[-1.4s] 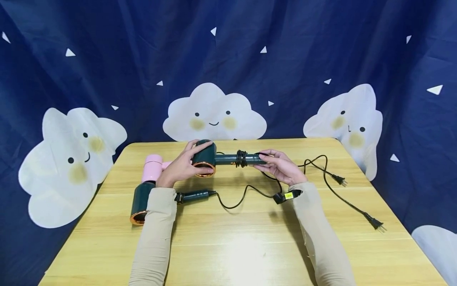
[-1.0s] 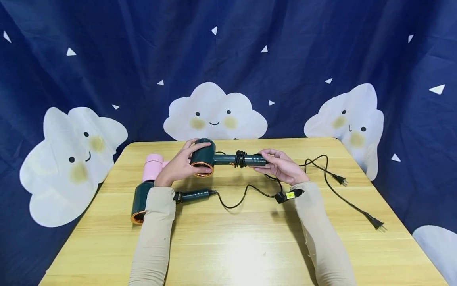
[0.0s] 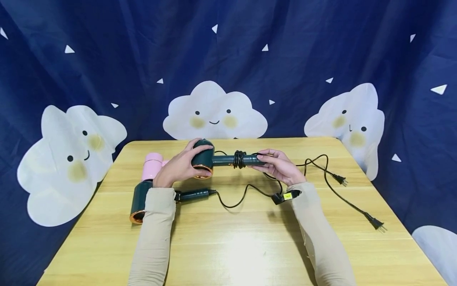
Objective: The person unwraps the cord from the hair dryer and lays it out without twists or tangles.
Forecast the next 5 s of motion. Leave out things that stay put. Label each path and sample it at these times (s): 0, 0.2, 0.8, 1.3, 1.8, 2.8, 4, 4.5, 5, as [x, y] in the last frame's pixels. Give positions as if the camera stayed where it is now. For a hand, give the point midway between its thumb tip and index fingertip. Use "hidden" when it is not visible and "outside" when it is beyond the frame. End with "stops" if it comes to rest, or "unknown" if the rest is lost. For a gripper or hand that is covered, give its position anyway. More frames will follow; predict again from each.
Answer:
dark green hair dryer with black cord: [219, 160] [219, 161] [220, 162] [224, 165] [225, 168] [229, 173] [226, 170] [222, 166] [219, 163]
left hand: [211, 161] [211, 162] [211, 163] [215, 166] [217, 168] [222, 173] [218, 170] [214, 166] [211, 164]
right hand: [257, 157] [257, 157] [259, 152] [250, 159] [250, 162] [258, 150] [256, 147] [255, 151] [254, 158]

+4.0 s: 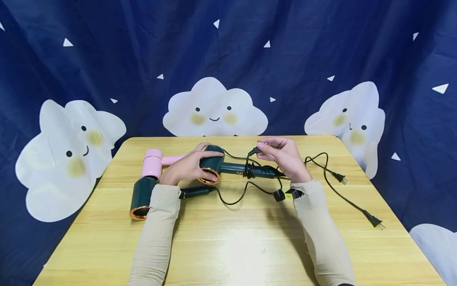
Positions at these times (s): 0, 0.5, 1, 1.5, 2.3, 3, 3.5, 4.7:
dark green hair dryer with black cord: [226, 168] [222, 163] [219, 160] [216, 158] [212, 154] [210, 153] [211, 153] [218, 159]
left hand: [219, 168] [214, 163] [211, 161] [208, 158] [203, 155] [200, 154] [201, 154] [208, 159]
right hand: [257, 144] [256, 148] [255, 156] [253, 160] [251, 169] [248, 173] [250, 174] [262, 156]

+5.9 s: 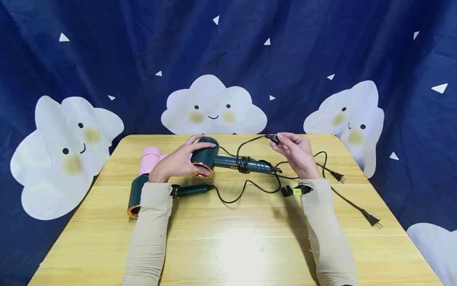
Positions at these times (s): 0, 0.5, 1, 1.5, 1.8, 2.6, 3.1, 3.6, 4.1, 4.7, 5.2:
dark green hair dryer with black cord: [221, 161] [219, 159] [216, 156] [212, 153] [210, 152] [210, 152] [209, 151] [208, 150] [211, 152] [216, 156] [219, 158]
left hand: [212, 161] [210, 159] [208, 156] [203, 154] [201, 153] [200, 153] [198, 152] [198, 151] [200, 152] [207, 156] [209, 158]
right hand: [276, 135] [278, 133] [276, 134] [270, 142] [268, 150] [265, 164] [266, 167] [261, 166] [262, 163] [271, 149] [277, 138]

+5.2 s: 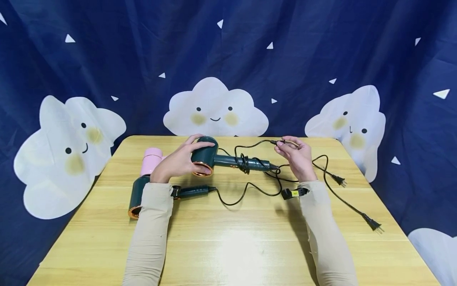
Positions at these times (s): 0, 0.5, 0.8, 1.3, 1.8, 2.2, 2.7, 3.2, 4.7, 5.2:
dark green hair dryer with black cord: [221, 160] [220, 160] [218, 159] [216, 157] [213, 155] [212, 155] [211, 153] [210, 152] [216, 158] [216, 159]
left hand: [211, 159] [211, 160] [209, 158] [207, 157] [204, 155] [202, 154] [200, 153] [199, 153] [207, 158] [208, 158]
right hand: [279, 141] [279, 137] [278, 137] [274, 141] [266, 150] [260, 165] [257, 174] [260, 181] [275, 143] [277, 137]

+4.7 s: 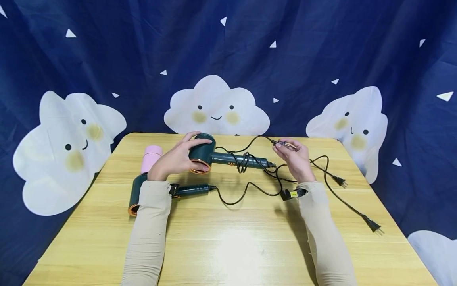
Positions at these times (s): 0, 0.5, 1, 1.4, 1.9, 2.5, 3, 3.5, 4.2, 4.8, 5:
dark green hair dryer with black cord: [218, 157] [218, 158] [216, 157] [216, 156] [213, 154] [211, 152] [210, 152] [210, 152] [212, 154] [214, 156] [215, 157]
left hand: [209, 156] [209, 157] [207, 156] [205, 155] [202, 153] [200, 152] [199, 152] [198, 152] [200, 152] [203, 154] [204, 155]
right hand: [277, 143] [279, 137] [277, 136] [273, 142] [266, 149] [258, 169] [262, 181] [268, 173] [272, 158] [275, 145] [277, 141]

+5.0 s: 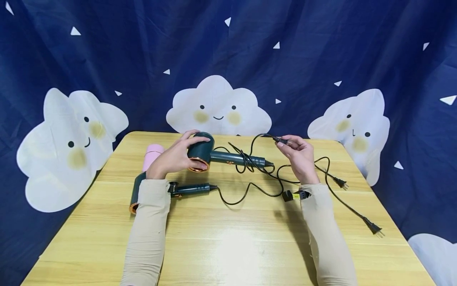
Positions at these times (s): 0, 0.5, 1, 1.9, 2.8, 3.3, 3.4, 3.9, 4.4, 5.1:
right hand: [279, 141] [280, 138] [272, 146] [263, 159] [276, 172] [275, 167] [275, 166] [277, 155] [284, 141] [294, 132]

